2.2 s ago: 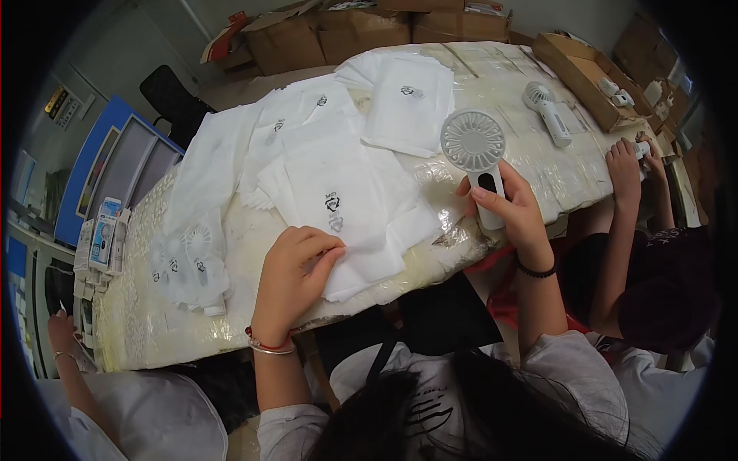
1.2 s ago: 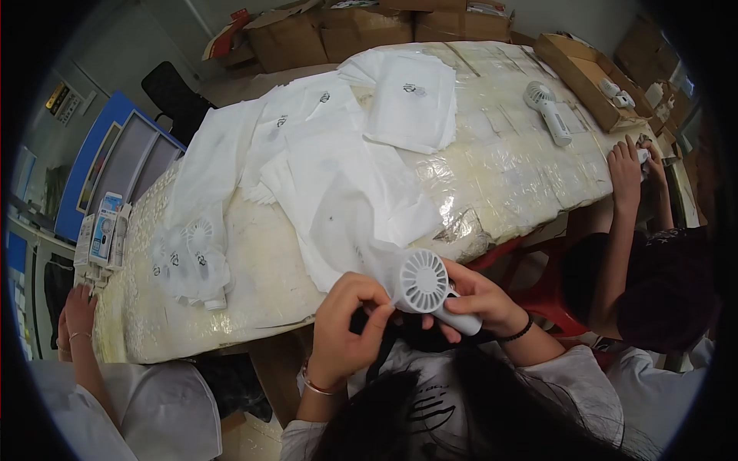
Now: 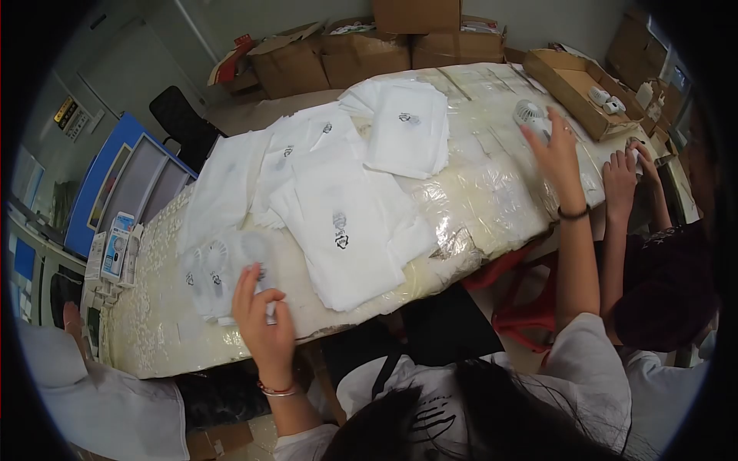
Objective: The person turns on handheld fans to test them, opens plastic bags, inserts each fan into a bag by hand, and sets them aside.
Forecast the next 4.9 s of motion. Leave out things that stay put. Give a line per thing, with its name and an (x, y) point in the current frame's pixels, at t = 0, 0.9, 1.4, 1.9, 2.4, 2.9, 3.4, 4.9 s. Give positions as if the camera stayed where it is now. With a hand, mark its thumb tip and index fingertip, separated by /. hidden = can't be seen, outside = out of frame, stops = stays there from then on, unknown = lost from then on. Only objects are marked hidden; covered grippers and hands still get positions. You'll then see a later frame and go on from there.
white handheld fan: (258, 269) (227, 267) stops
white handheld fan: (535, 120) (471, 180) (468, 215) (454, 248) (425, 305) (391, 257) (301, 244) (220, 279)
white handheld fan: hidden hidden (532, 132) (532, 132) (532, 132) (532, 132) (532, 132) (467, 197)
translucent white plastic bag: (256, 265) (227, 267) stops
translucent white plastic bag: (343, 230) (339, 223) (337, 218) (352, 225) (375, 244) (377, 246) (303, 241) (220, 275)
left hand: (274, 302)/(279, 300) (356, 291)/(349, 276) (338, 265)/(335, 262) (363, 263)/(359, 262) (379, 289)/(372, 290) (435, 308)/(437, 298) (323, 302)/(326, 286) (337, 271)/(338, 269)
right hand: (528, 126)/(546, 110) (472, 208)/(460, 190) (474, 241)/(466, 186) (462, 274)/(460, 208) (450, 307)/(416, 274) (462, 268)/(432, 243) (500, 174)/(510, 139) (473, 230)/(451, 203)

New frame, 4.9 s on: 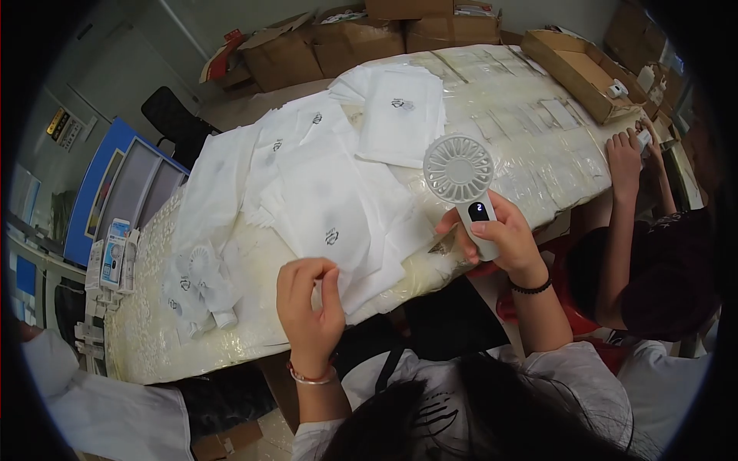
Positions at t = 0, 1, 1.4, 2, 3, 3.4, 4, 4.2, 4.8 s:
white handheld fan: (466, 189) (445, 303) (453, 308) (428, 301) (424, 290) (436, 291) (419, 297) (416, 294) (401, 297)
translucent white plastic bag: (330, 219) (356, 238) (359, 241) (373, 252) (399, 230) (402, 226) (373, 261) (354, 246) (375, 285)
left hand: (329, 271)/(330, 269) (372, 282)/(369, 281) (376, 284)/(373, 283) (383, 310)/(380, 308) (390, 291)/(381, 288) (400, 291)/(394, 293) (383, 314)/(372, 312) (384, 312)/(374, 312) (440, 319)/(438, 321)
right hand: (474, 222)/(450, 194) (472, 324)/(436, 264) (474, 341)/(428, 285) (446, 313)/(422, 272) (440, 318)/(441, 254) (455, 293)/(438, 256) (442, 295)/(428, 263) (435, 289)/(416, 266) (464, 281)/(429, 247)

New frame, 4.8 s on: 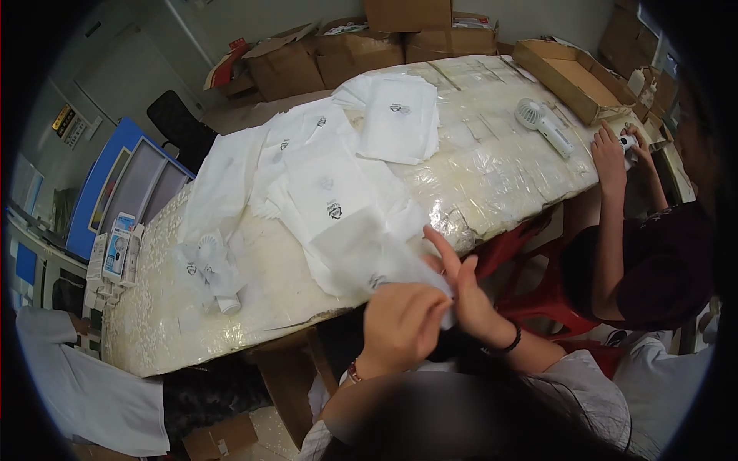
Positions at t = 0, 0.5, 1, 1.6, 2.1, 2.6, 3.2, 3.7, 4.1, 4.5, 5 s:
white handheld fan: (398, 271) (408, 261) (267, 257) (238, 252) stops
white handheld fan: (541, 124) (541, 124) (541, 124) (508, 130) (453, 161) (454, 162) (459, 167) (435, 317) (434, 277) (424, 246) (282, 225)
translucent white plastic bag: (375, 259) (401, 255) (267, 254) (238, 252) stops
translucent white plastic bag: (329, 201) (329, 201) (329, 201) (329, 201) (333, 203) (338, 205) (336, 210) (384, 241) (392, 244) (418, 244) (281, 223)
left hand: (435, 296)/(433, 296) (453, 315)/(423, 270) (303, 283)/(271, 255) (331, 262)/(343, 247) (348, 258)/(346, 243) (355, 267)/(350, 253) (347, 250)/(342, 248) (407, 287)/(404, 281) (412, 309)/(414, 301) (452, 328)/(456, 326) (288, 281)/(280, 272)
right hand: (457, 259)/(424, 232) (429, 283)/(412, 244) (502, 201)/(498, 173) (517, 132)/(506, 124) (451, 187)/(440, 159) (451, 189)/(440, 159) (458, 189)/(447, 159) (460, 316)/(416, 278) (451, 280)/(429, 252) (457, 248)/(429, 229) (468, 166)/(453, 164)

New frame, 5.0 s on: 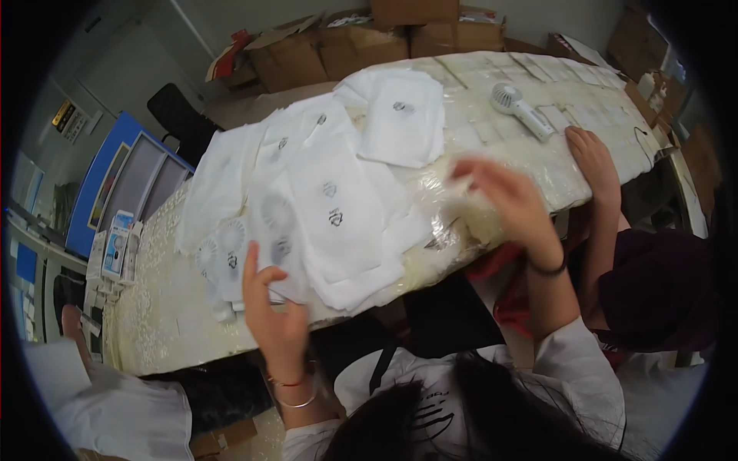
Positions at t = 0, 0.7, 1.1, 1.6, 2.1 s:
white handheld fan: (278, 233) (223, 260) stops
white handheld fan: (519, 109) (492, 134) (462, 165) (458, 169) (445, 356)
translucent white plastic bag: (277, 230) (223, 260) stops
translucent white plastic bag: (334, 210) (334, 210) (336, 213) (334, 240) (370, 264)
left hand: (284, 290)/(276, 282) (321, 268)/(323, 252) (347, 263)/(341, 257) (340, 272)/(335, 270) (399, 303)/(394, 301)
right hand: (475, 175)/(458, 172) (488, 160)/(483, 147) (465, 193)/(451, 172) (460, 195)/(450, 170) (470, 350)/(420, 300)

